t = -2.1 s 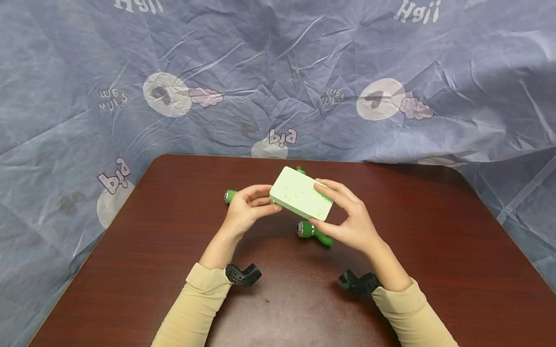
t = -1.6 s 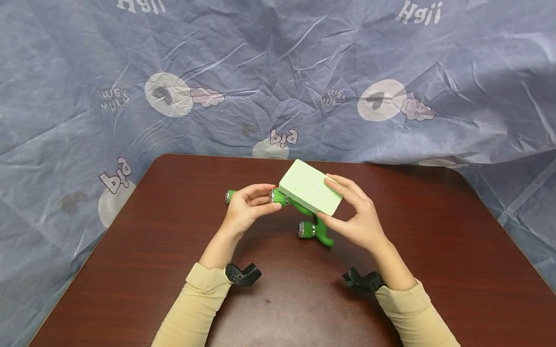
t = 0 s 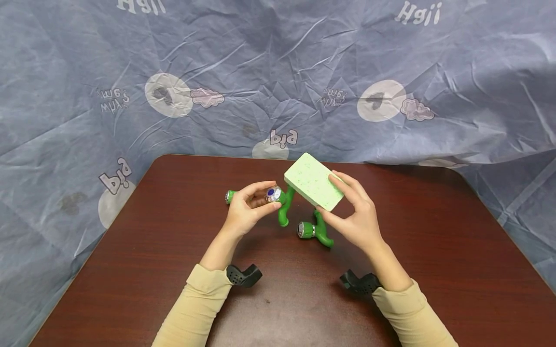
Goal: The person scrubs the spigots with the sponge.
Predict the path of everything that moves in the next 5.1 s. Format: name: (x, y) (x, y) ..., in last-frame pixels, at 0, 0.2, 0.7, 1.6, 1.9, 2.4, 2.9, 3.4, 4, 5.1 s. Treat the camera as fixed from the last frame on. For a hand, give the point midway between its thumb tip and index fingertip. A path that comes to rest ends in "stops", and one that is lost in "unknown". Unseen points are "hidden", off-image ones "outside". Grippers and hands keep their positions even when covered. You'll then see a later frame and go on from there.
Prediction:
pale green sponge: (314, 182) (308, 187) (298, 197) (314, 187) (310, 194) (307, 194) (309, 192) stops
green spigot with chrome cap: (285, 200) (283, 203) (274, 223) (276, 207) (276, 211) (276, 209) (280, 206) (278, 199) (272, 194) (273, 194)
left hand: (283, 195) (283, 195) (284, 196) (282, 192) (282, 194) (279, 191) (282, 193) (278, 189) (270, 184) (276, 189)
right hand: (330, 194) (326, 198) (317, 206) (330, 197) (328, 202) (323, 202) (325, 200) (329, 198) (328, 203) (331, 200)

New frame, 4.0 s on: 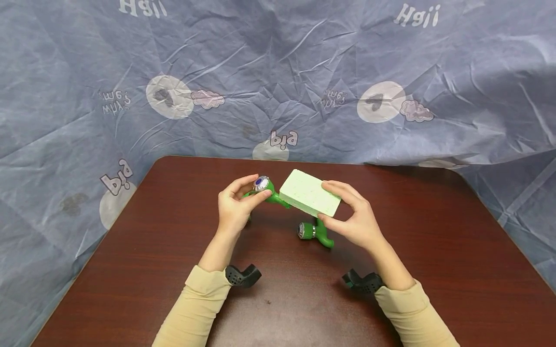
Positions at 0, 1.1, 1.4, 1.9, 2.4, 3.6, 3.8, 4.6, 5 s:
pale green sponge: (310, 194) (312, 191) (319, 186) (315, 189) (304, 195) (308, 197) (310, 196) (325, 185) (307, 191)
green spigot with chrome cap: (272, 195) (274, 194) (277, 195) (279, 198) (279, 208) (277, 192) (276, 192) (282, 187) (273, 191)
right hand: (328, 203) (331, 200) (337, 195) (333, 199) (323, 207) (327, 206) (329, 205) (341, 199) (329, 200)

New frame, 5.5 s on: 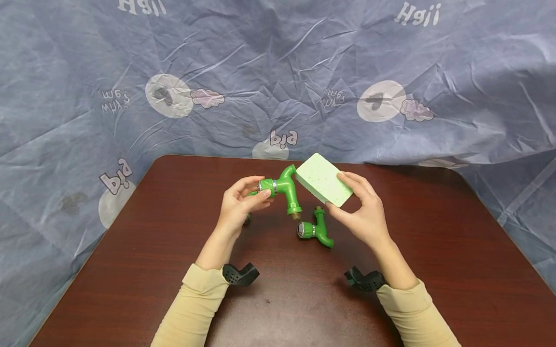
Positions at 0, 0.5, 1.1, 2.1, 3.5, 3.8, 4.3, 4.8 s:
pale green sponge: (324, 180) (321, 183) (317, 184) (310, 183) (324, 190) (324, 191) (321, 188) (307, 190)
green spigot with chrome cap: (285, 185) (285, 185) (282, 191) (277, 188) (273, 174) (273, 173) (268, 176) (269, 181)
left hand: (273, 187) (274, 189) (282, 199) (281, 196) (273, 183) (274, 185) (266, 181) (269, 184)
right hand: (340, 190) (338, 194) (333, 195) (328, 195) (336, 194) (336, 195) (336, 193) (323, 201)

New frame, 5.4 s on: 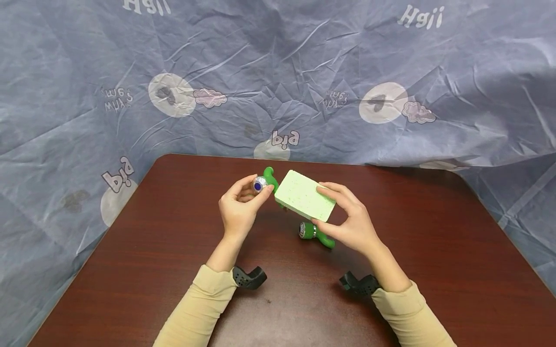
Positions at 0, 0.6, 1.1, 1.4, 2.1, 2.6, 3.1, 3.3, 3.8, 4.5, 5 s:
pale green sponge: (305, 196) (312, 189) (307, 191) (305, 196) (315, 188) (313, 191) (317, 189) (321, 186) (324, 185) stops
green spigot with chrome cap: (269, 181) (272, 191) (274, 200) (274, 226) (280, 204) (278, 203) (278, 198) (277, 199) (277, 197) (273, 204) (273, 206)
left hand: (269, 181) (277, 185) (286, 193) (291, 198) (292, 200) (286, 195) (284, 193) (282, 194) (273, 196) (269, 197) (267, 198)
right hand: (322, 208) (328, 200) (325, 202) (323, 205) (330, 198) (331, 200) (333, 197) (337, 195) (339, 193) stops

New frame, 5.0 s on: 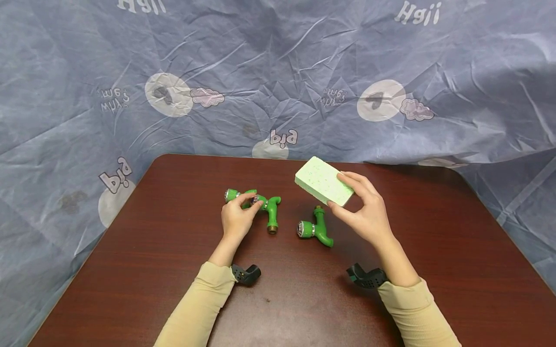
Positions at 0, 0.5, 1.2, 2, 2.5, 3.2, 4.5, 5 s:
pale green sponge: (324, 182) (325, 182) (327, 179) (337, 175) (338, 177) (333, 176) (328, 176) (320, 181)
green spigot with chrome cap: (319, 229) (319, 229) (319, 229) (319, 229) (315, 221) (293, 191) (300, 196) (299, 195)
left hand: (265, 197) (268, 196) (304, 210) (312, 227) (308, 221) (281, 193) (288, 197) (286, 194)
right hand: (340, 191) (340, 191) (344, 189) (351, 184) (352, 184) (349, 185) (343, 188) (338, 192)

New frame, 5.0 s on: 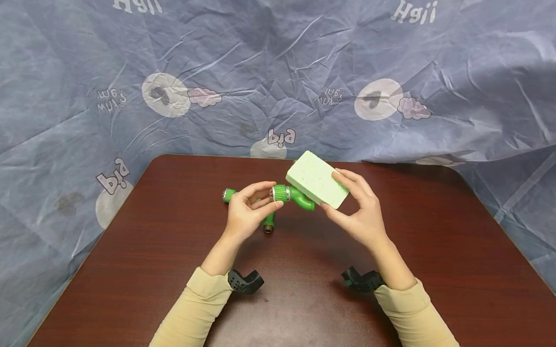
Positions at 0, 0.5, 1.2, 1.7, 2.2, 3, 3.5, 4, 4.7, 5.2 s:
pale green sponge: (317, 180) (327, 176) (314, 184) (311, 188) (302, 194) (305, 193) (308, 196) (311, 197) (314, 189) (314, 190)
green spigot with chrome cap: (295, 195) (292, 187) (291, 198) (290, 207) (282, 217) (280, 219) (272, 204) (268, 199) (274, 201) (281, 207)
left hand: (283, 194) (278, 190) (284, 195) (285, 194) (287, 196) (287, 196) (272, 186) (269, 184) (275, 186) (283, 191)
right hand: (335, 191) (345, 187) (330, 196) (329, 198) (323, 202) (326, 201) (325, 204) (326, 206) (332, 198) (331, 196)

